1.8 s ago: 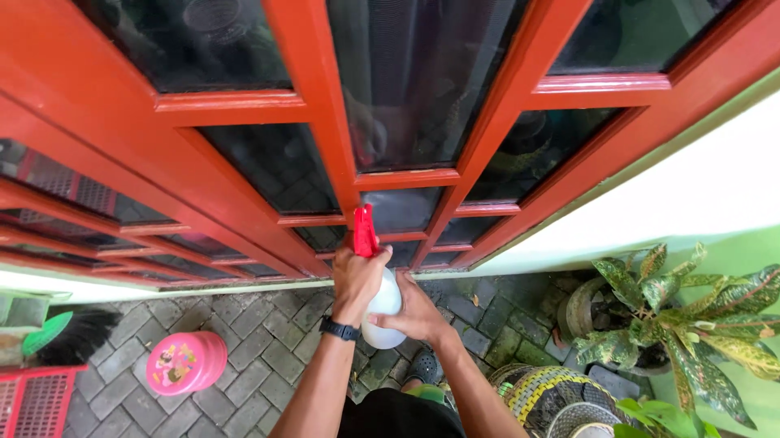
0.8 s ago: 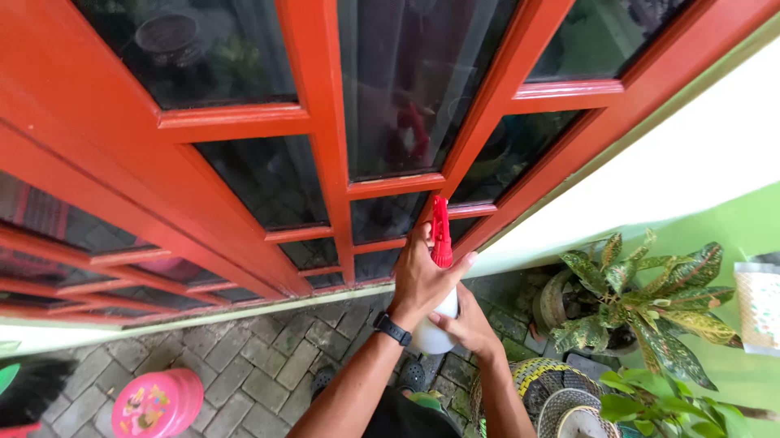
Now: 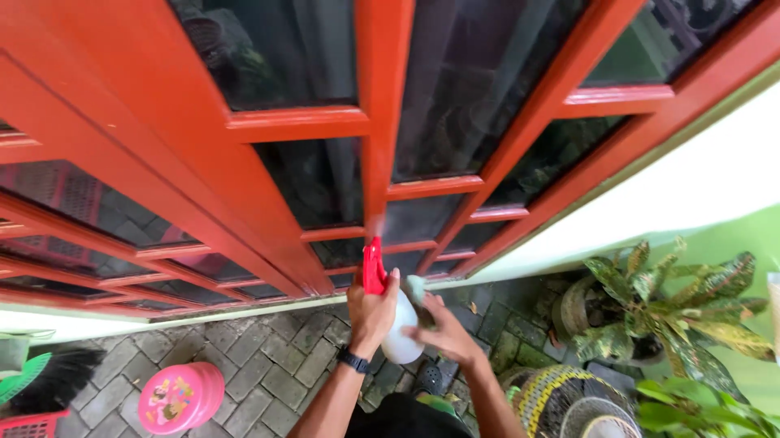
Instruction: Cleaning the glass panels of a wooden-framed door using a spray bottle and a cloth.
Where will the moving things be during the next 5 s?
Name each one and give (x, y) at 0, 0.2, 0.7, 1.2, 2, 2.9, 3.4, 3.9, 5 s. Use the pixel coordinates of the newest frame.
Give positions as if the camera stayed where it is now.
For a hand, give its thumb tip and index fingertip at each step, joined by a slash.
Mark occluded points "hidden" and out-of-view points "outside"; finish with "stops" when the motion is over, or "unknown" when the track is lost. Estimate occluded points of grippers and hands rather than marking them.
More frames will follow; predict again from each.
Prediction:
white spray bottle with red trigger: (399, 316) (369, 317) (319, 340) (277, 353) (292, 326) (283, 309) (295, 340) hidden (279, 313)
pale green cloth: (417, 290) (417, 287) (398, 189) (385, 274) (405, 251) (376, 264) (441, 226) (388, 258) (408, 224)
left hand: (396, 272)/(384, 274) (363, 281)/(355, 273) (309, 316)/(297, 300) (270, 333)/(257, 311) (286, 309)/(279, 287) (282, 288)/(273, 260) (289, 331)/(285, 303) unknown
right hand: (406, 338)/(408, 296) (433, 305)/(419, 285) (363, 212)/(380, 189) (363, 286)/(374, 271) (385, 254)/(397, 250) (359, 256)/(375, 247) (408, 217)/(416, 217) (390, 255)/(390, 253) (362, 237)/(377, 220)

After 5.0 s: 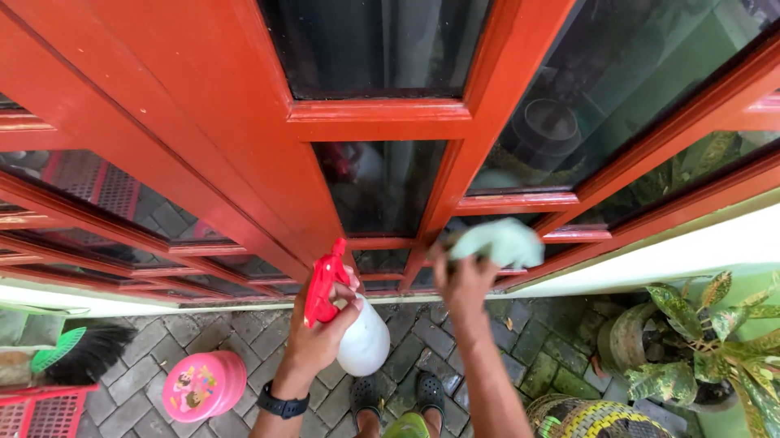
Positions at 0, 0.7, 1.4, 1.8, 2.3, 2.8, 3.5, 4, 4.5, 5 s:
white spray bottle with red trigger: (358, 331) (383, 361) (449, 424) outside (476, 393) (499, 409) outside outside outside outside
pale green cloth: (497, 243) (440, 277) (499, 367) (561, 393) (583, 407) (633, 404) (635, 429) outside hidden hidden
left hand: (361, 303)/(351, 275) (386, 337)/(390, 291) (461, 407)/(491, 375) outside outside outside outside outside outside/(482, 423) outside/(479, 403)
right hand: (441, 250)/(462, 234) (492, 261)/(465, 249) (533, 343)/(506, 308) (576, 372)/(573, 356) (573, 381)/(571, 359) (596, 380)/(620, 399) (670, 427)/(659, 406) outside/(629, 421) (653, 425)/outside (716, 423)/outside

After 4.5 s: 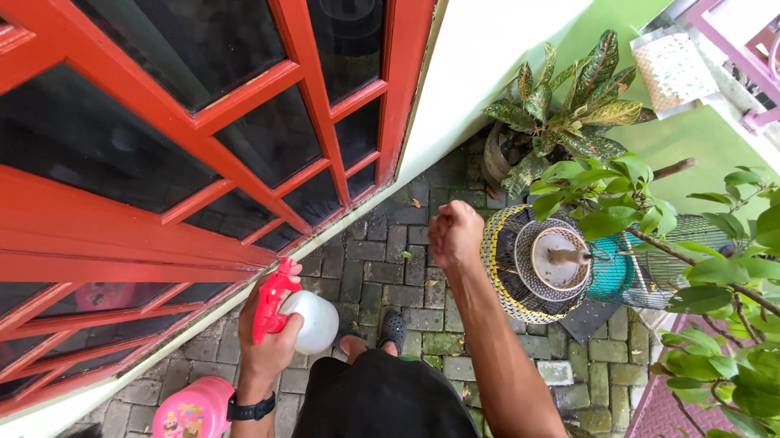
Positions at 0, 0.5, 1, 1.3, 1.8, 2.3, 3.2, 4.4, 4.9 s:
white spray bottle with red trigger: (302, 319) (301, 316) (310, 316) (311, 328) (323, 330) (316, 337) (304, 337) (335, 329) (350, 327)
pale green cloth: hidden hidden hidden hidden (443, 295) hidden hidden (370, 250) (404, 289)
left hand: (293, 311)/(293, 278) (295, 307)/(293, 267) (300, 310)/(295, 267) (301, 325)/(306, 285) (314, 329)/(317, 293) (308, 335)/(307, 298) (290, 339)/(280, 296) (328, 329)/(337, 294) (345, 331)/(371, 296)
right hand: (444, 202)/(453, 219) (460, 169)/(468, 181) (473, 135)/(487, 153) (452, 270)/(458, 292) (437, 271)/(430, 276) (398, 253)/(411, 274) (419, 214)/(435, 223) (374, 277)/(361, 259) (391, 266)/(371, 256)

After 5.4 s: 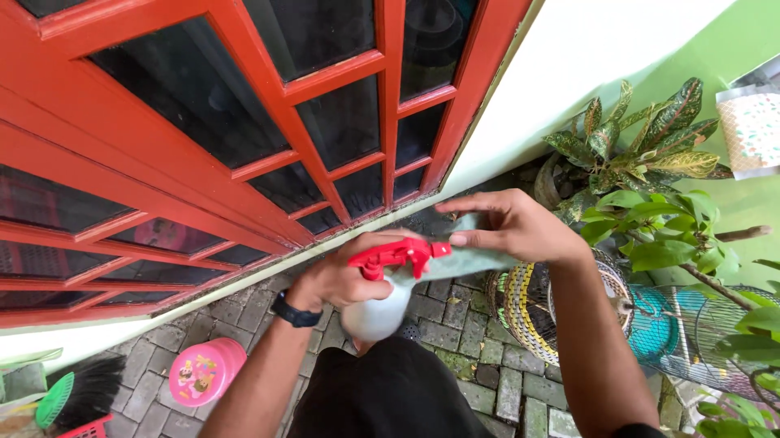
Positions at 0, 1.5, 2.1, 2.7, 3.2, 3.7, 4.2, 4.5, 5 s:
white spray bottle with red trigger: (378, 302) (317, 291) (309, 269) (333, 249) (370, 238) (378, 248) (363, 256) (339, 251) (251, 250)
pale green cloth: (469, 253) (443, 203) (425, 208) (434, 195) (398, 278) (406, 281) (403, 286) (414, 210) (356, 107)
left hand: (382, 290)/(423, 264) (294, 270)/(334, 196) (305, 253)/(316, 200) (329, 210)/(324, 188) (363, 169)/(352, 180) (386, 191)/(367, 191) (363, 210)/(351, 198) (334, 205)/(323, 192) (242, 218)/(225, 186)
right hand: (461, 243)/(441, 211) (369, 222)/(358, 209) (412, 200)/(404, 183) (385, 161)/(383, 166) (394, 225)/(372, 229) (397, 237)/(376, 235) (395, 250)/(386, 251) (406, 190)/(407, 182) (338, 104)/(354, 89)

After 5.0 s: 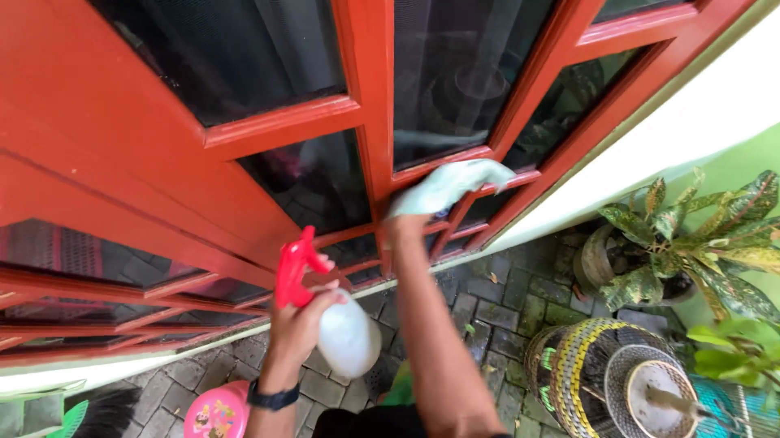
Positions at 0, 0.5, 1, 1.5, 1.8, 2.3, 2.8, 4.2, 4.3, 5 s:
white spray bottle with red trigger: (339, 326) (349, 323) (356, 341) (376, 317) (369, 295) (359, 258) (350, 258) (345, 263) stops
pale green cloth: (448, 186) (393, 252) (448, 195) (432, 238) (461, 231) (449, 214) (438, 230) (406, 228) (399, 249) (444, 197)
left hand: (333, 292)/(319, 257) (341, 293)/(330, 263) (349, 318)/(342, 292) (365, 306)/(355, 276) (358, 289)/(359, 256) (351, 257)/(363, 242) (344, 256)/(355, 249) (348, 254)/(346, 256) (347, 254)/(345, 257) (343, 260)/(342, 264)
right hand: (431, 183)/(447, 168) (372, 261)/(372, 254) (407, 202)/(413, 198) (410, 237)/(420, 227) (444, 229)/(440, 231) (414, 223)/(417, 219) (411, 231)/(412, 235) (378, 249)/(380, 238) (380, 263)/(382, 251) (404, 208)/(409, 203)

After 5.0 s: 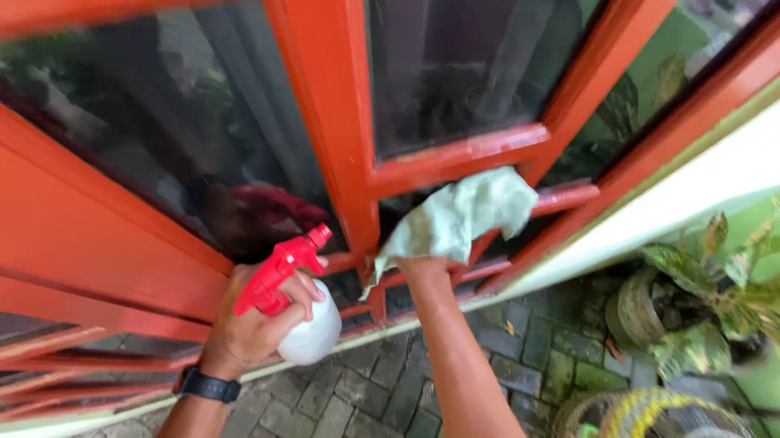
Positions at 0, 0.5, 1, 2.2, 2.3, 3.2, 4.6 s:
white spray bottle with red trigger: (305, 316) (301, 320) (303, 323) (300, 333) (299, 336) (313, 321) (306, 322)
pale green cloth: (458, 215) (495, 209) (408, 280) (474, 261) (524, 208) (436, 265) (426, 265)
left hand: (303, 308)/(301, 315) (295, 305)/(296, 314) (297, 310)/(300, 316) (301, 315)/(298, 323) (299, 315)/(299, 323) (315, 307)/(315, 313) (317, 296)/(311, 305)
right hand: (404, 229)/(411, 223) (429, 237)/(431, 211) (385, 304)/(381, 280) (440, 275)/(462, 247) (463, 233)/(476, 204) (408, 273)/(405, 270) (397, 287)/(400, 267)

